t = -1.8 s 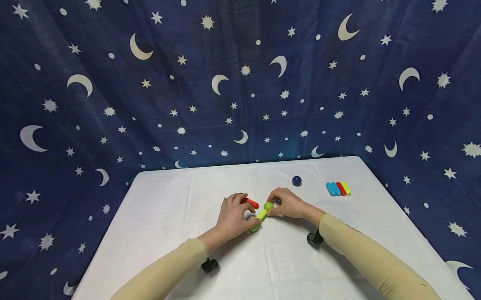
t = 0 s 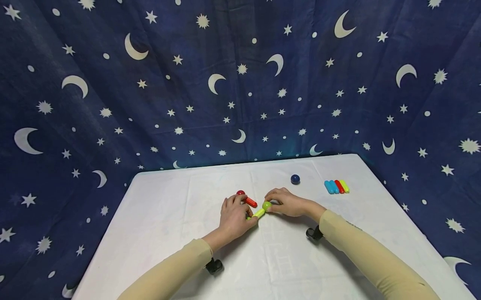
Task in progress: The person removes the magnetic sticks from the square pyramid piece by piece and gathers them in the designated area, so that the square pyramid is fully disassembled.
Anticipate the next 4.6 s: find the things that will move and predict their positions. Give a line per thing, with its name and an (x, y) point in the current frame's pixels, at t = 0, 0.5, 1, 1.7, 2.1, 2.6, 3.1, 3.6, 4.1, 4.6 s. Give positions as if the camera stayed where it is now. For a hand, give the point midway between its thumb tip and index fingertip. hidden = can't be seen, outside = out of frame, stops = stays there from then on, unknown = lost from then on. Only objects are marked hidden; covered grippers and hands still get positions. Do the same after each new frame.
green magnetic ball: (267, 206) (269, 201) (268, 203) (269, 204) (270, 203) (287, 181) (293, 174) (287, 177) (284, 179) (283, 180)
right hand: (268, 208) (270, 204) (269, 206) (271, 206) (272, 206) (289, 183) (296, 175) (289, 179) (286, 180) (286, 181)

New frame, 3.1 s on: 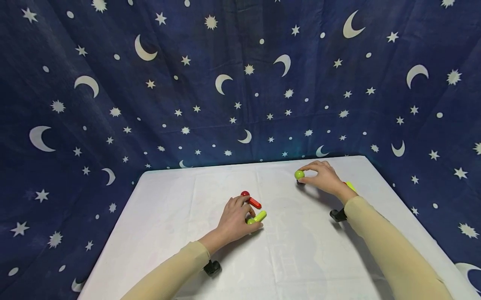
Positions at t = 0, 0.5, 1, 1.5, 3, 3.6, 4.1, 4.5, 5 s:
green magnetic ball: (299, 175) (293, 178) (290, 180) stops
right hand: (302, 176) (295, 180) (292, 181) (292, 182) (293, 181) (290, 176) (268, 211) (261, 219) (261, 219)

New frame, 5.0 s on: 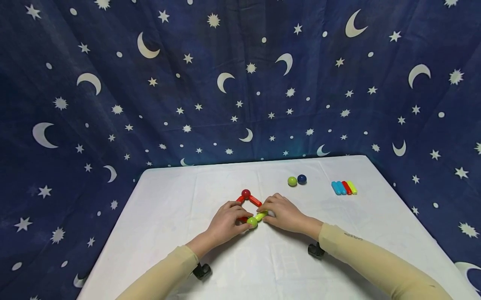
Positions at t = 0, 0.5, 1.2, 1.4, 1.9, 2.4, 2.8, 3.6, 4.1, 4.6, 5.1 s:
yellow-green magnetic stick: (261, 217) (263, 218) (263, 220) (264, 220) (264, 219) (263, 217) (264, 218) (263, 217) (271, 215) (292, 197) (305, 207)
right hand: (261, 218) (263, 220) (265, 224) (265, 223) (265, 223) (265, 220) (265, 221) (266, 220) (273, 217) (293, 201) (306, 208)

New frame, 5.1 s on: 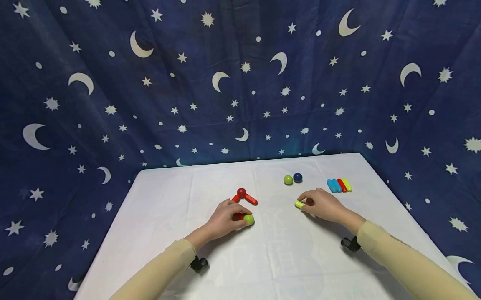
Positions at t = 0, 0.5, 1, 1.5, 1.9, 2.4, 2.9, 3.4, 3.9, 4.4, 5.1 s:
yellow-green magnetic stick: (301, 205) (303, 207) (309, 200) (353, 176) (355, 180) (353, 183) stops
left hand: (251, 221) (251, 220) (251, 220) (251, 220) (251, 221) (251, 221) (251, 221) (250, 219) (243, 218) stops
right hand: (302, 206) (306, 209) (314, 201) (357, 178) (363, 183) (360, 185) (362, 184) (343, 169) (287, 187) (256, 217) (253, 222)

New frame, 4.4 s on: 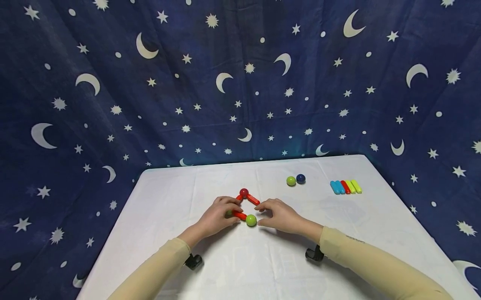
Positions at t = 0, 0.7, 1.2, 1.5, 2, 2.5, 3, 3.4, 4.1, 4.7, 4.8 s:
green magnetic ball: (251, 221) (252, 221) (253, 221) (254, 221) (264, 218) (295, 195) (303, 189) stops
right hand: (259, 218) (256, 223) (254, 224) (256, 223) (266, 221) (297, 198) (307, 190) (308, 190) (308, 189) (267, 213) (261, 218)

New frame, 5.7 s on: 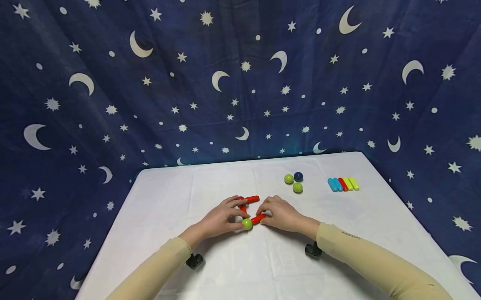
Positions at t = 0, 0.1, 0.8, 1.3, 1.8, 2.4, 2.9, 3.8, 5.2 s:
red magnetic stick: (258, 219) (258, 219) (258, 217) (264, 215) (272, 209) (357, 173) (361, 180) (359, 183) (359, 183)
green magnetic ball: (247, 224) (247, 224) (248, 224) (247, 224) (247, 224) (247, 224) (247, 224) (248, 223) (257, 218)
red magnetic ball with two red sticks: (246, 201) (245, 201) (245, 201) (244, 201) (245, 201) (245, 201) (245, 200) (244, 199) (242, 215)
right hand: (260, 222) (260, 222) (260, 219) (265, 217) (277, 212) (363, 177) (370, 184) (368, 169) (258, 219)

